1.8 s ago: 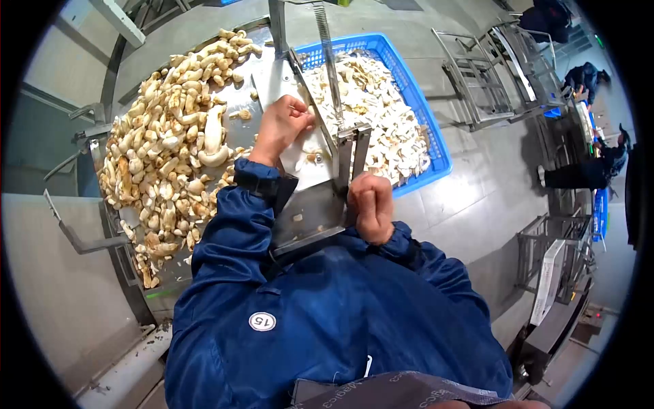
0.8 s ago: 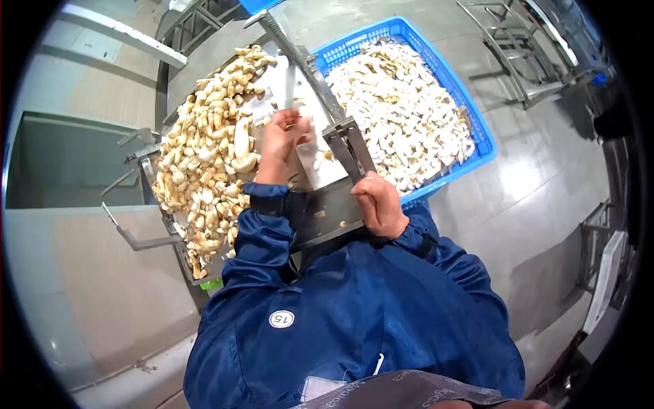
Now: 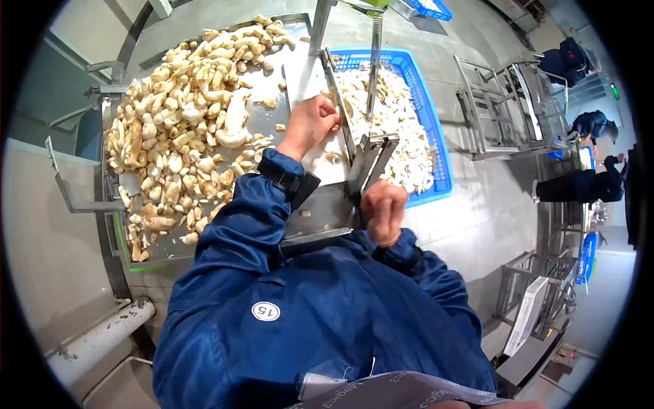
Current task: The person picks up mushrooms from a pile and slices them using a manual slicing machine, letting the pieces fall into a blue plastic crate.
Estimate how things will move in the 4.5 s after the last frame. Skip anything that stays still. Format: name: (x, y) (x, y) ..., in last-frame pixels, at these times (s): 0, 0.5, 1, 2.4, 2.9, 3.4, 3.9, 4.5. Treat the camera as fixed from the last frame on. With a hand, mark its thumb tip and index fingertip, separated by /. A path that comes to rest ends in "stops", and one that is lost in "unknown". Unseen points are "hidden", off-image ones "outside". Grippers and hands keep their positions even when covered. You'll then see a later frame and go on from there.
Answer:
metal slicer blade lever: (350, 149) (374, 148) (373, 151) (351, 153) (346, 147) (349, 147) (349, 147) (348, 153)
small pale mushroom: (336, 117) (338, 100) hidden hidden hidden hidden hidden hidden
small pale mushroom: hidden hidden hidden (333, 103) (333, 105) (335, 108) (337, 104) (320, 88)
left hand: (337, 116)/(333, 115) (359, 107)/(348, 97) (354, 73)/(345, 56) (332, 103)/(329, 101) (335, 104)/(330, 106) (334, 106)/(334, 107) (340, 101)/(337, 102) (336, 91)/(331, 82)
right hand: (381, 199)/(377, 196) (369, 202)/(372, 199) (368, 202)/(371, 198) (373, 200)/(372, 195) (377, 196)/(375, 194) (390, 180)/(386, 174) (375, 202)/(373, 197) (374, 201)/(372, 196)

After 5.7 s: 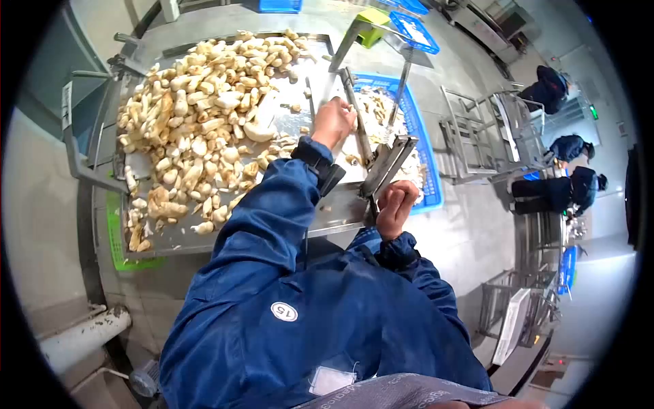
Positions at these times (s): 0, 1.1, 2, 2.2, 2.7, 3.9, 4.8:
metal slicer blade lever: (367, 153) (375, 144) (374, 150) (375, 148) (377, 149) (373, 150) (376, 133)
small pale mushroom: (350, 110) (351, 113) (369, 97) hidden hidden hidden hidden
small pale mushroom: hidden hidden hidden hidden (248, 77) (345, 101) (351, 112)
left hand: (352, 113)/(343, 106) (354, 115)/(348, 107) (378, 103)/(373, 90) (310, 77)/(301, 68) (256, 82)/(245, 74) (348, 105)/(336, 100) (354, 112)/(347, 110)
right hand: (398, 190)/(395, 186) (397, 187)/(396, 183) (392, 194)/(392, 190) (392, 194)/(392, 190) (390, 194)/(390, 189) (393, 192)/(394, 187) (420, 160)/(416, 159)

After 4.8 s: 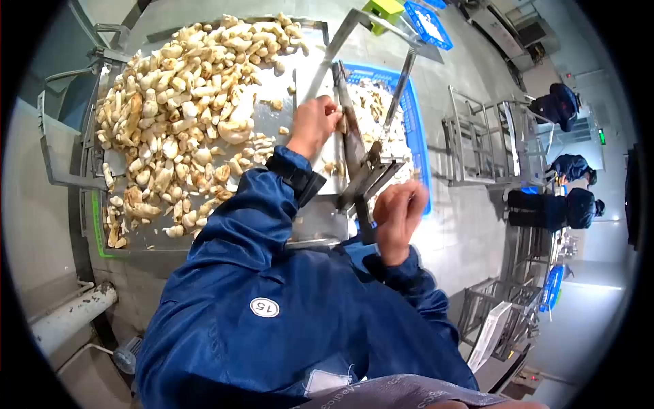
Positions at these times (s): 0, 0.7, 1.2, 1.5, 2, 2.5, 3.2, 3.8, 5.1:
metal slicer blade lever: (355, 153) (347, 161) (349, 159) (358, 163) (382, 165) (360, 166) (358, 166) (359, 166) (354, 161)
small pale mushroom: (338, 115) (339, 115) (341, 113) (339, 118) (357, 107) hidden hidden hidden hidden
small pale mushroom: hidden hidden hidden hidden hidden hidden (202, 183) (208, 184) (340, 115)
left hand: (341, 114)/(334, 112) (339, 112)/(339, 112) (342, 112)/(337, 111) (339, 115)/(338, 114) (363, 125)/(358, 104) (196, 114)/(190, 103) (202, 183)/(206, 168) (204, 193)/(208, 181) (339, 113)/(336, 113)
right hand: (401, 192)/(398, 190) (376, 216)/(374, 208) (382, 212)/(378, 206) (385, 206)/(384, 201) (364, 217)/(374, 211) (365, 215)/(369, 208) (367, 215)/(372, 207) (367, 216)/(371, 207) (387, 206)/(386, 200)

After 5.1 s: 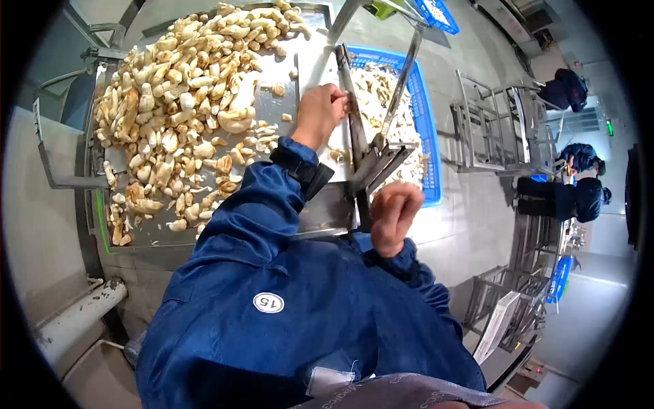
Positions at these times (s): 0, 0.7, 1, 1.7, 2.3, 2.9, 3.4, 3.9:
metal slicer blade lever: (360, 148) (358, 148) (374, 150) (375, 151) (360, 154) (362, 154) (363, 150) (373, 149)
small pale mushroom: hidden hidden hidden hidden (182, 96) (320, 105) (343, 102) (345, 103)
left hand: (344, 98)/(341, 98) (346, 100)/(344, 100) (363, 108)/(348, 101) (278, 85)/(273, 70) (189, 110)/(184, 93) (320, 95)/(322, 92) (341, 98)/(337, 95) (346, 100)/(341, 100)
right hand: (396, 195)/(395, 189) (381, 202)/(383, 199) (373, 204)/(380, 198) (375, 203)/(379, 197) (375, 203)/(379, 196) (372, 204)/(378, 196) (383, 199)/(387, 191) (413, 179)/(411, 174)

